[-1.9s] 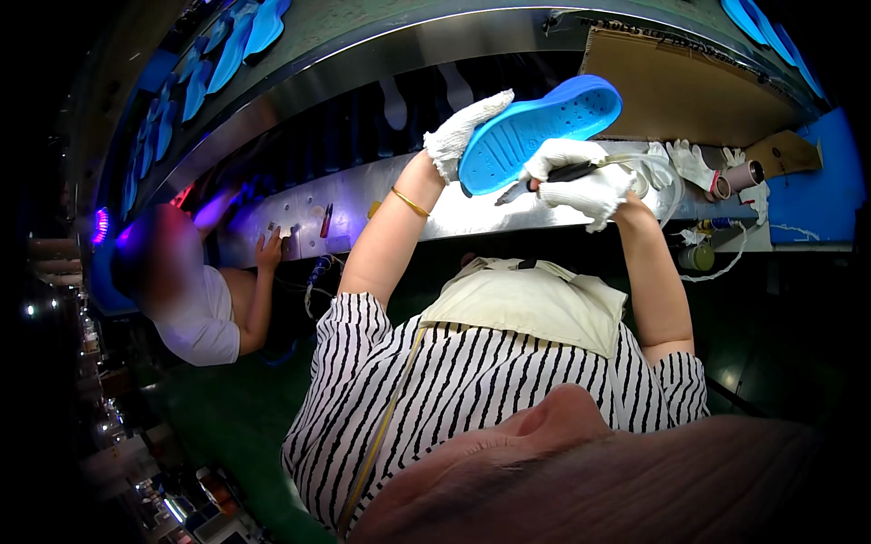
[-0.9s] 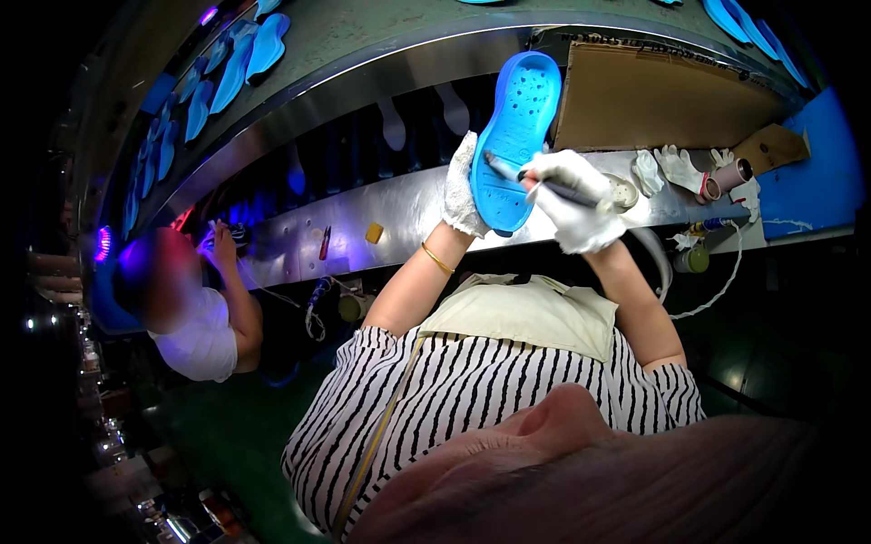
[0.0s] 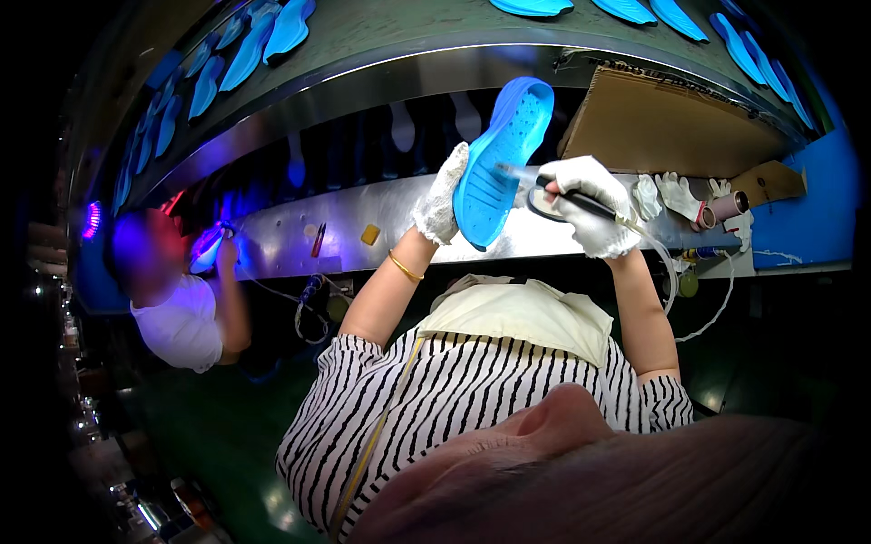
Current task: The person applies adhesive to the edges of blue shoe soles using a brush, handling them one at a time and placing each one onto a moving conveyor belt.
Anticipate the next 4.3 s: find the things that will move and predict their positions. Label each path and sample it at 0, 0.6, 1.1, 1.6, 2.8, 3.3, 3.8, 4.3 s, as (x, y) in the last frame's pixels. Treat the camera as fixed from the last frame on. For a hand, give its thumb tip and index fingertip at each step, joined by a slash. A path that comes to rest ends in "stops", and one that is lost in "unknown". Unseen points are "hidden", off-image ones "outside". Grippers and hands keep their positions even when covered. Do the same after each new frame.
black adhesive brush with hose: (565, 192) (565, 192) (564, 189) (566, 193) (530, 189) (509, 212) (517, 235) (521, 198)
blue shoe sole: (502, 162) outside outside outside outside outside outside hidden
blue shoe sole: (288, 27) (288, 27) (288, 25) (263, 69) (484, 221) (464, 218) (470, 212) (421, 151)
left hand: (461, 143)/(502, 147) (348, 0)/outside (295, 53)/(289, 39) (174, 83)/(195, 62) (419, 174)/(477, 160) (403, 160)/(473, 153) (424, 194)/(473, 188) (354, 161)/(462, 113)
right hand: (556, 199)/(555, 189) (559, 201)/(561, 194) (558, 200)/(565, 191) (558, 198)/(562, 190) (510, 193)/(513, 177) (495, 221)/(496, 207) (505, 239)/(510, 229) (503, 208)/(508, 199)

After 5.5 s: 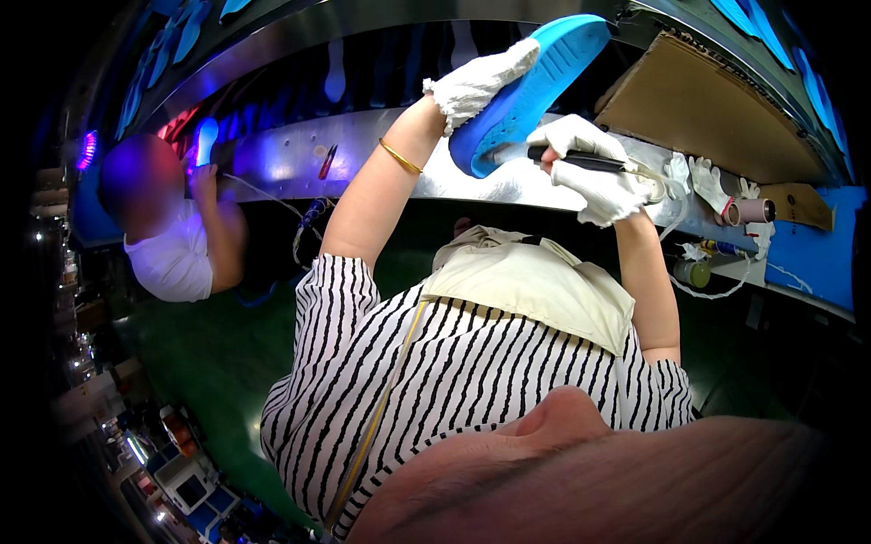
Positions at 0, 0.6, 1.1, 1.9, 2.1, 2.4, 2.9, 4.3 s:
black adhesive brush with hose: (568, 159) (584, 153) (599, 141) (573, 160) (564, 174) (604, 138) (561, 171) (560, 171)
blue shoe sole: (528, 95) (502, 83) (502, 134) (515, 114) (505, 103) (525, 99) (511, 57) (558, 100)
left hand: (535, 51)/(545, 63) (492, 31)/(523, 58) (473, 90)/(524, 101) (460, 74)/(529, 75) (450, 64)/(521, 67) (456, 83)/(547, 81) (442, 68)/(522, 51) (521, 55)/(555, 85)
right hand: (550, 174)/(551, 160) (576, 167)/(577, 153) (584, 143)/(593, 128) (556, 171)/(558, 154) (548, 179)/(548, 164) (584, 139)/(587, 130) (548, 167)/(552, 165) (546, 186)/(542, 172)

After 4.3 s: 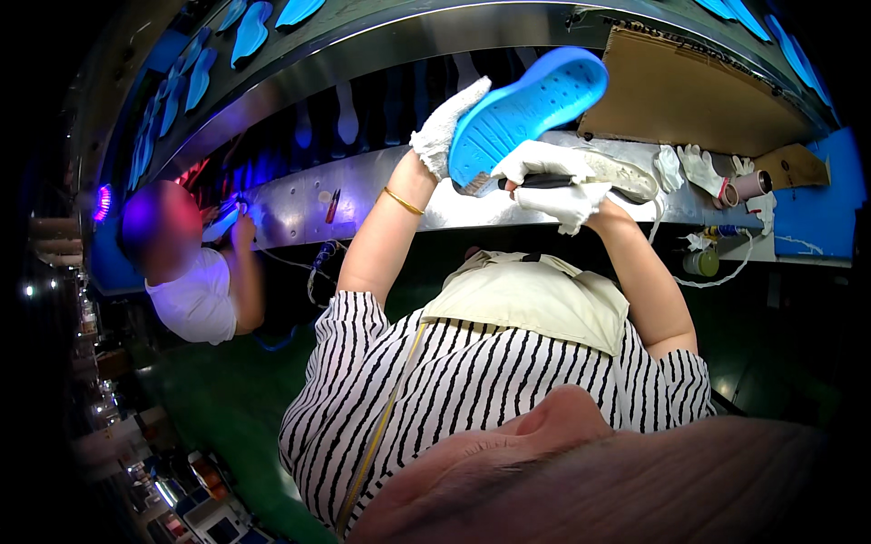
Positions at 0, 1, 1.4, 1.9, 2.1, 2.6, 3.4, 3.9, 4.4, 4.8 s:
black adhesive brush with hose: (531, 181) (573, 161) (558, 158) (581, 113) (585, 105) (562, 167) (645, 187) (609, 171) (601, 147) (624, 161)
blue shoe sole: (524, 116) (528, 112) (505, 110) (514, 131) (518, 139) (497, 118) outside outside outside outside
left hand: (479, 80)/(516, 102) (472, 85)/(528, 103) (450, 101)/(519, 99) (450, 114)/(523, 118) (468, 122)/(528, 129) (455, 117)/(488, 102) outside (289, 42)/(270, 37) outside outside
right hand: (521, 198)/(515, 185) (558, 174)/(557, 160) (532, 170)/(531, 159) (571, 121)/(571, 110) (578, 115)/(582, 103) (559, 171)/(555, 161) (632, 191)/(641, 184) (595, 174)/(604, 162) (589, 155)/(598, 144) (612, 165)/(621, 156)

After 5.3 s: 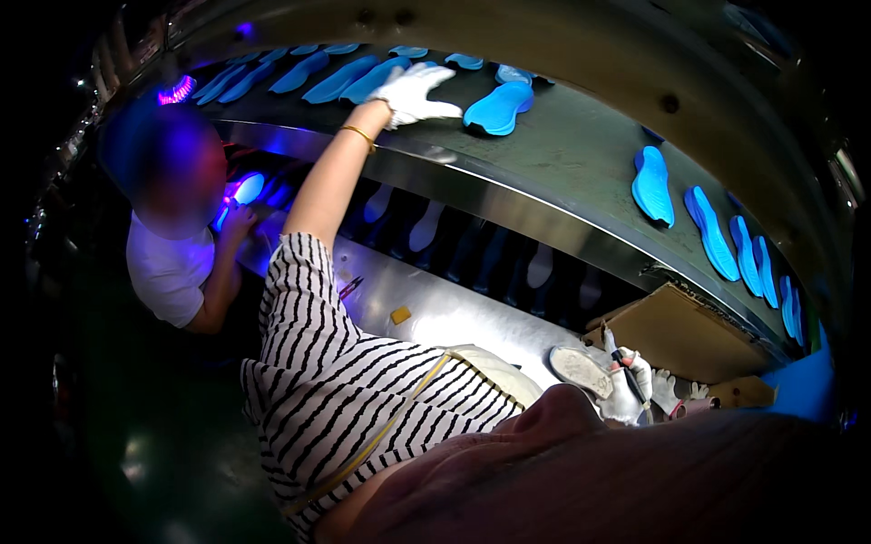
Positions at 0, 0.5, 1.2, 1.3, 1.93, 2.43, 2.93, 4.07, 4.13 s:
black adhesive brush with hose: (622, 363) (600, 322) (614, 342) (618, 343) (605, 357) (613, 323) (588, 322) (558, 343) (556, 345)
blue shoe sole: (550, 138) (550, 138) (397, 95) (395, 87) (497, 283) (562, 329) (544, 329) (534, 266) (533, 265)
left hand: (455, 114)/(448, 71) (368, 124)/(376, 99) (381, 127)/(379, 115) (367, 107)/(369, 95) (460, 220)/(517, 254) (534, 261)/(579, 288) (524, 269)/(557, 295) (493, 243)/(562, 269) (491, 240)/(563, 265)
right hand: (612, 365)/(623, 360) (599, 335)/(609, 325) (598, 336)/(606, 330) (604, 339)/(614, 333) (595, 357)/(603, 352) (603, 321)/(614, 311) (574, 323)/(585, 310) (542, 345)/(550, 340) (545, 343)/(553, 339)

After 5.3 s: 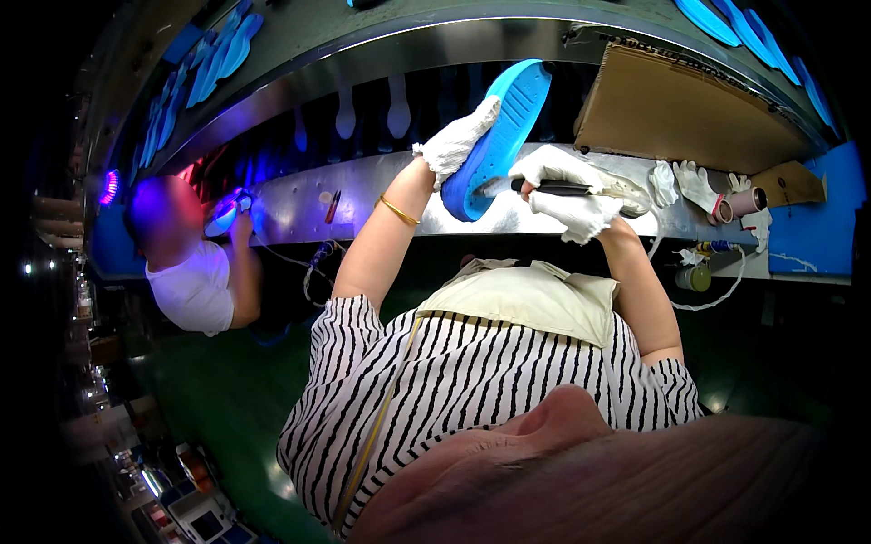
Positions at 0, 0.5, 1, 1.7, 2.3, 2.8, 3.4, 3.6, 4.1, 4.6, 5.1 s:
black adhesive brush with hose: (542, 188) (560, 187) (563, 168) (544, 185) (537, 202) (565, 168) (542, 194) (538, 198) (546, 215) (531, 195) (564, 177)
blue shoe sole: (497, 140) (491, 135) (479, 164) (510, 164) (485, 140) (500, 129) (478, 97) (477, 92) (474, 86) (524, 119) (533, 144)
left hand: (497, 102)/(511, 121) (481, 98)/(502, 114) (450, 131)/(497, 135) (463, 131)/(519, 126) (428, 115)/(492, 104) (435, 123)/(515, 107) (416, 115)/(495, 86) (415, 107)/(496, 80) (414, 88)/(497, 74) (482, 87)/(522, 107) (512, 102)/(534, 131)
right hand: (532, 206)/(530, 193) (552, 195)/(552, 185) (553, 172)/(561, 157) (533, 192)/(533, 171) (525, 209)/(527, 196) (551, 175)/(553, 165) (525, 198)/(524, 190) (529, 203)/(527, 193) (530, 223)/(534, 211) (523, 207)/(522, 193) (554, 195)/(550, 182)

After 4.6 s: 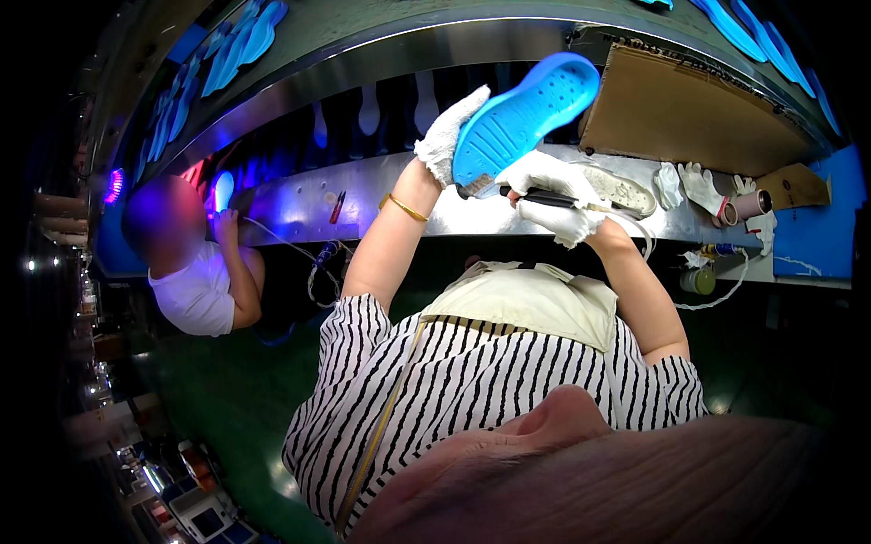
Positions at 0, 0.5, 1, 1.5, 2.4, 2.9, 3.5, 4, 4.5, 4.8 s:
black adhesive brush with hose: (531, 196) (563, 177) (547, 200) (562, 186) (571, 127) (562, 148) (540, 152) (520, 154) (528, 158) (520, 148)
blue shoe sole: (523, 120) (533, 145) (511, 118) (523, 128) (480, 122) (369, 22) outside stops
left hand: (480, 88)/(521, 109) (511, 103)/(533, 133) (465, 104)/(527, 108) (477, 114)/(538, 122) (436, 126)/(481, 98) (315, 31)/(391, 4) (317, 26)/(309, 1) (276, 53)/(259, 49) (242, 65)/(242, 47) (207, 86)/(207, 71)
right hand: (523, 208)/(521, 194) (554, 195)/(549, 182) (527, 204)/(527, 195) (543, 197)/(543, 184) (558, 143)/(558, 129) (556, 160)/(552, 147) (537, 162)/(538, 148) (512, 161)/(514, 146) (523, 168)/(528, 155) (518, 162)/(521, 147)

